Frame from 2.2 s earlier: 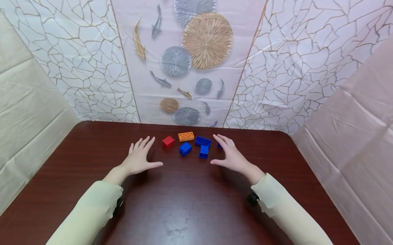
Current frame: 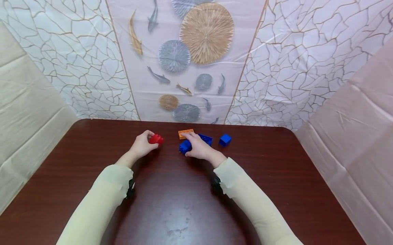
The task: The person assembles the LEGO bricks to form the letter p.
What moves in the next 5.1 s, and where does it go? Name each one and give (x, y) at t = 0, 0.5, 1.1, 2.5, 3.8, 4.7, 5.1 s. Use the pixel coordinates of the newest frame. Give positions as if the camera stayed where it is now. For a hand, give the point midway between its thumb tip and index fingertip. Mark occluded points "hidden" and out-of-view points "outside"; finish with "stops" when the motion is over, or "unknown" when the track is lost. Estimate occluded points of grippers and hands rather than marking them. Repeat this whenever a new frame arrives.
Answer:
red square brick: (157, 140) (156, 140) (154, 143) (180, 165) (187, 170) stops
blue square brick: (185, 147) (183, 147) (184, 145) (204, 145) (208, 148) (194, 156) (192, 159)
left hand: (160, 139) (160, 140) (158, 143) (185, 165) (192, 171) stops
right hand: (187, 144) (186, 148) (186, 146) (207, 144) (210, 147) (197, 154) (195, 158)

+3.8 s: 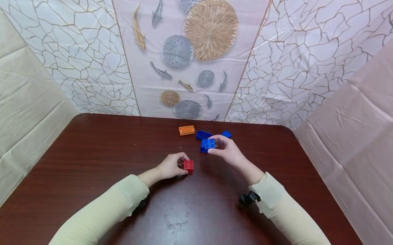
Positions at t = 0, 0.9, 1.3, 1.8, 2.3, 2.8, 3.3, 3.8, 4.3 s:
blue square brick: (209, 144) (196, 152) (193, 155) (192, 157) (190, 158) stops
right hand: (211, 144) (199, 151) (197, 154) (195, 157) (193, 158) stops

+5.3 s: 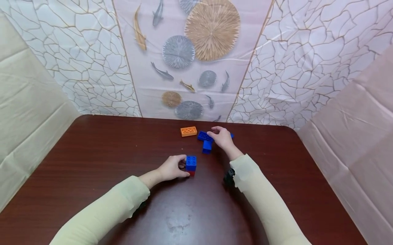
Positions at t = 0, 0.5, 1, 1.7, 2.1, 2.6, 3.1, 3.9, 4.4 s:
long blue brick: (204, 136) (204, 136) (204, 136) (209, 136) (212, 132) (208, 135) (206, 141) (200, 150) (196, 155)
right hand: (213, 130) (211, 135) (211, 137) (215, 137) (215, 132) (211, 133) (207, 138) (199, 149) (196, 154)

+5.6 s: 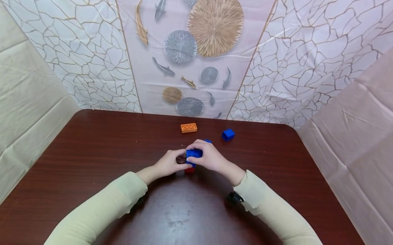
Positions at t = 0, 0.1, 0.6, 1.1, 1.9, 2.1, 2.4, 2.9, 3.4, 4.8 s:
right hand: (191, 154) (191, 154) (202, 155) (202, 156) (214, 147) (215, 142) (214, 141) (212, 145) (213, 142) (207, 136)

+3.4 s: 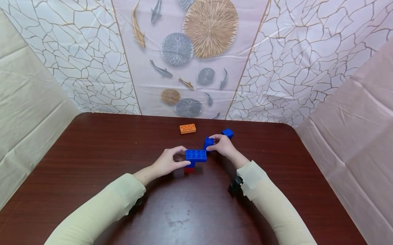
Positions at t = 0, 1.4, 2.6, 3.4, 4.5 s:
blue square brick: (209, 144) (203, 137) (192, 147) stops
right hand: (211, 142) (205, 136) (194, 146) stops

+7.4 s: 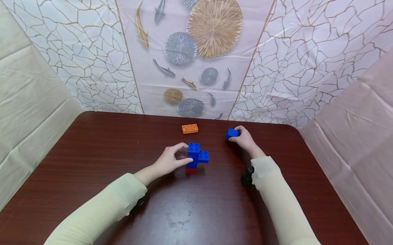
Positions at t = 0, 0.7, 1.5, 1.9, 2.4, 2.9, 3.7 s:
blue square brick: (232, 134) (228, 134) (212, 142) (207, 147) stops
right hand: (235, 134) (228, 134) (213, 142) (209, 148) stops

